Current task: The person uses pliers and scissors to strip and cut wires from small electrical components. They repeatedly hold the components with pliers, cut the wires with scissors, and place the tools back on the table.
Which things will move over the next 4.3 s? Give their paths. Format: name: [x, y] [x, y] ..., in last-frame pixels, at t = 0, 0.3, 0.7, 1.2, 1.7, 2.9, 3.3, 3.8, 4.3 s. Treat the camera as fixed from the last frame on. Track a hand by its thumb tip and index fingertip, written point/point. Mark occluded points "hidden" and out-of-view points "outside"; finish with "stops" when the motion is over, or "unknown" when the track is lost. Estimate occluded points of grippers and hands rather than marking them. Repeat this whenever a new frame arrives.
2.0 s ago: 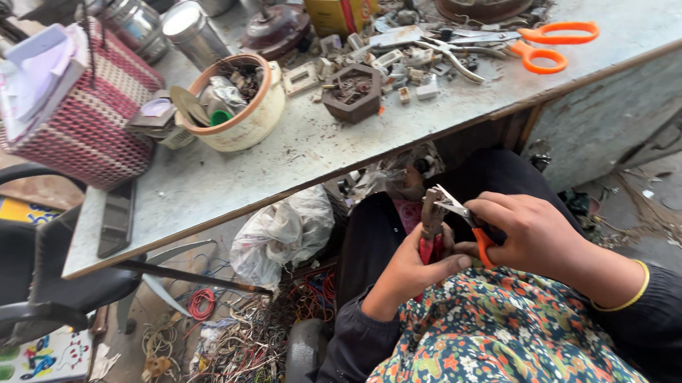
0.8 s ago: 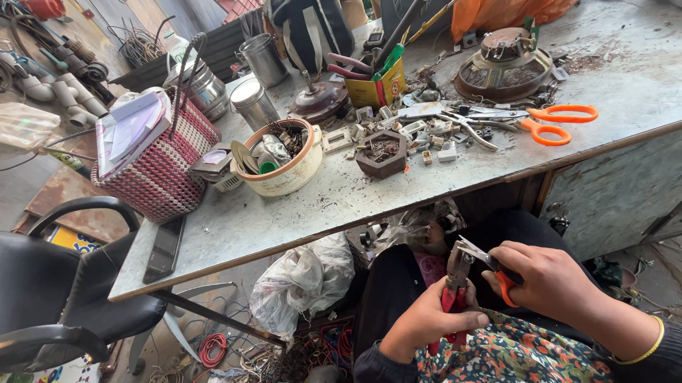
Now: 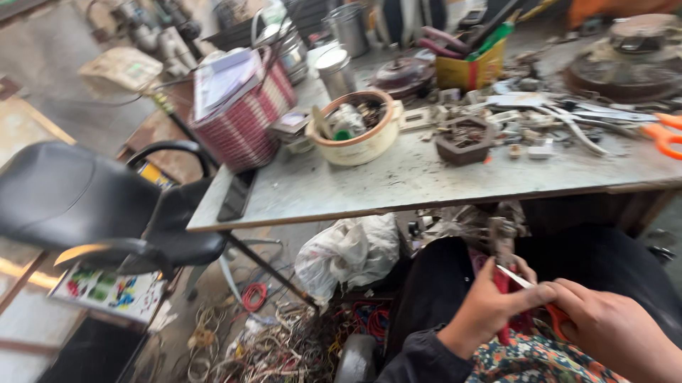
red-handled pliers: [502, 266] [503, 268] [481, 270] [471, 272] [515, 266] [480, 272] [483, 264] [464, 267] [457, 259]
small orange scissors: [538, 293] [538, 298] [520, 296] [525, 288] [557, 277] [518, 283] [542, 267] outside outside
small electrical component: [517, 239] [509, 231] [482, 231] hidden hidden hidden hidden hidden [436, 220]
left hand: [543, 289]/[524, 276] [540, 288]/[523, 275] [519, 290]/[503, 278] [515, 289]/[492, 273] [555, 299]/[531, 273] [514, 279]/[502, 272] [518, 274]/[503, 266] [448, 247]/[473, 252] [444, 247]/[472, 244]
right hand: [555, 322]/[548, 294] [552, 324]/[541, 284] [533, 318]/[510, 274] [529, 313]/[510, 248] [558, 293]/[552, 232] [538, 312]/[535, 269] [563, 288]/[545, 255] outside outside

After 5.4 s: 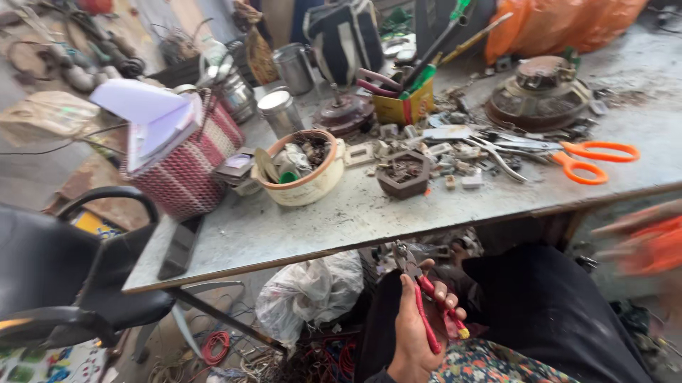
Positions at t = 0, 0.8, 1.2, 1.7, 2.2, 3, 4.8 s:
red-handled pliers: [422, 287] [440, 294] [457, 296] [456, 295] [433, 293] [389, 303] [448, 295]
small orange scissors: [650, 243] [608, 243] [595, 244] [594, 234] [518, 207] [432, 243] hidden
left hand: [401, 277]/[430, 265] [419, 283]/[451, 285] [438, 278]/[473, 283] [441, 280]/[475, 285] [416, 280]/[449, 276] [370, 295]/[401, 282] [429, 282]/[465, 286]
right hand: [597, 264]/[607, 235] [575, 241]/[561, 220] [567, 264]/[553, 236] [557, 248]/[560, 222] [508, 230]/[503, 206] [436, 258]/[416, 225] unknown

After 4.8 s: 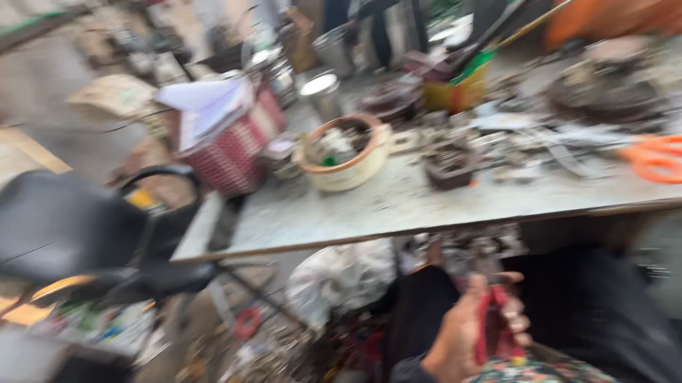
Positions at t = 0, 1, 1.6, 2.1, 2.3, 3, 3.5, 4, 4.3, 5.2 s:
red-handled pliers: [492, 295] [497, 294] [497, 292] [482, 299] [472, 297] [479, 321] [474, 317] [475, 311] [464, 302] [470, 299]
small orange scissors: hidden hidden hidden [572, 263] [549, 277] [532, 299] [533, 301] [545, 296] [537, 313] [521, 306]
small electrical component: hidden [496, 251] [495, 250] [484, 256] [475, 256] [494, 293] [497, 298] [496, 289] [484, 279] [495, 286]
left hand: [472, 280]/[512, 287] [482, 276]/[519, 289] [488, 278]/[524, 292] [506, 313]/[507, 299] [501, 314]/[500, 300] [525, 359]/[510, 338] [516, 335]/[504, 310] [513, 331]/[502, 310] [496, 308]/[482, 296] [476, 304]/[469, 280]

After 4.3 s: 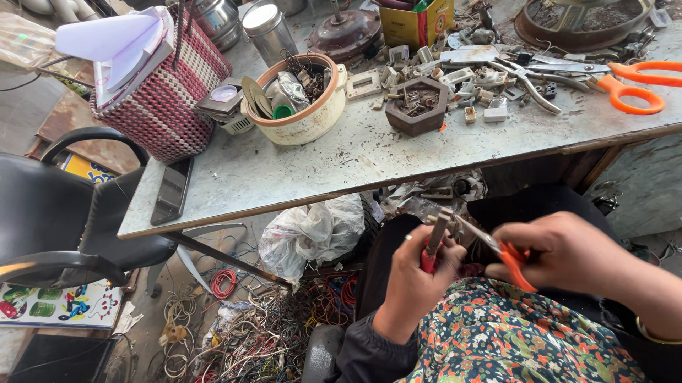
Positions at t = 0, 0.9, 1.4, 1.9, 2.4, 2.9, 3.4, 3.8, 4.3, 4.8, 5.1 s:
red-handled pliers: [433, 248] [438, 245] [439, 243] [438, 245] [451, 258] [447, 247] [461, 252] [440, 259] [445, 269] [452, 272] [460, 272]
small orange scissors: [501, 250] [487, 246] [490, 236] [501, 212] [500, 204] [496, 213] [498, 218] [507, 226] [501, 251] [519, 243] [526, 240]
small electrical component: [452, 223] [463, 229] [460, 221] [433, 199] [442, 201] [451, 203] [450, 217] [449, 228] [461, 250] [480, 258] [487, 257]
left hand: [463, 251]/[450, 241] [444, 249]/[437, 226] [455, 241]/[443, 230] [469, 277]/[460, 254] [468, 288]/[470, 262] [480, 283]/[469, 265] [496, 287]/[482, 263] [486, 287]/[469, 270] [487, 294]/[483, 264] [476, 286]/[470, 269] [483, 292]/[473, 279]
right hand: [492, 280]/[493, 247] [466, 284]/[476, 219] [475, 252]/[491, 230] [507, 233]/[512, 197] [501, 225]/[508, 179] [494, 230]/[506, 191] [499, 227]/[509, 212] [499, 254]/[502, 201] [505, 268]/[490, 212] [528, 252]/[511, 205] [522, 242]/[523, 215]

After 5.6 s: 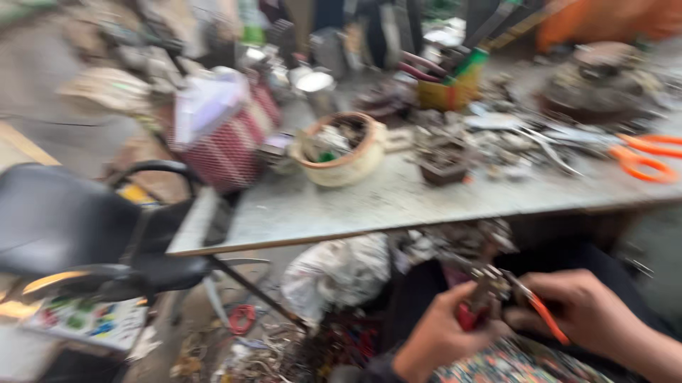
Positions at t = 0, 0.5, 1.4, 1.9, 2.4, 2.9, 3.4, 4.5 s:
red-handled pliers: [474, 303] [445, 284] [453, 278] [453, 275] [449, 275] [464, 274] [427, 264] [450, 266]
small orange scissors: [531, 298] [488, 305] [494, 303] [488, 309] [492, 307] [495, 292] [487, 194] [482, 191]
silver long-nose pliers: [546, 143] [546, 143] [546, 143] [546, 143] [546, 143] [546, 143] [546, 143] [540, 129]
left hand: [507, 335]/[498, 314] [487, 301]/[470, 283] [497, 299]/[475, 278] [490, 299]/[475, 277] [492, 299]/[473, 278] [504, 296]/[486, 279] [453, 263]/[443, 264] [485, 280]/[470, 271]
right hand: [518, 320]/[521, 299] [491, 315]/[482, 278] [506, 321]/[498, 283] [500, 338]/[489, 296] [507, 335]/[503, 298] [505, 322]/[512, 292] [501, 202]/[503, 193] [555, 124]/[557, 120]

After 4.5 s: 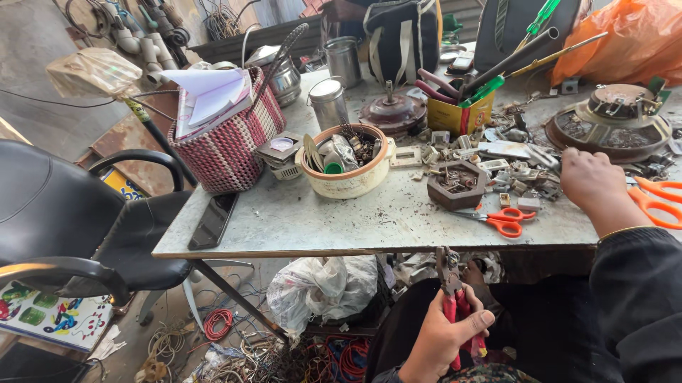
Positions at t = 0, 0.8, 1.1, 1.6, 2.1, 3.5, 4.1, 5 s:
red-handled pliers: [453, 295] [452, 302] [450, 308] [458, 313] [474, 325] [488, 340] [513, 356] [554, 379]
silver long-nose pliers: [552, 162] [556, 260] [526, 329] [527, 367] [560, 370] [556, 335] [573, 333] [640, 376]
small electrical component: hidden hidden [456, 275] [479, 298] [500, 302] [513, 321] [536, 330] [587, 369]
left hand: [489, 313]/[473, 302] [491, 329]/[472, 309] [492, 328]/[474, 310] [488, 319]/[480, 301] [512, 353]/[503, 329] [491, 347]/[505, 358] [508, 345]/outside outside
right hand: [564, 157]/[565, 153] [546, 268]/[539, 252] [515, 347]/[498, 312] outside/[488, 350] outside/[520, 352] [549, 355]/[537, 328] [582, 349]/[566, 311] outside/[634, 355]

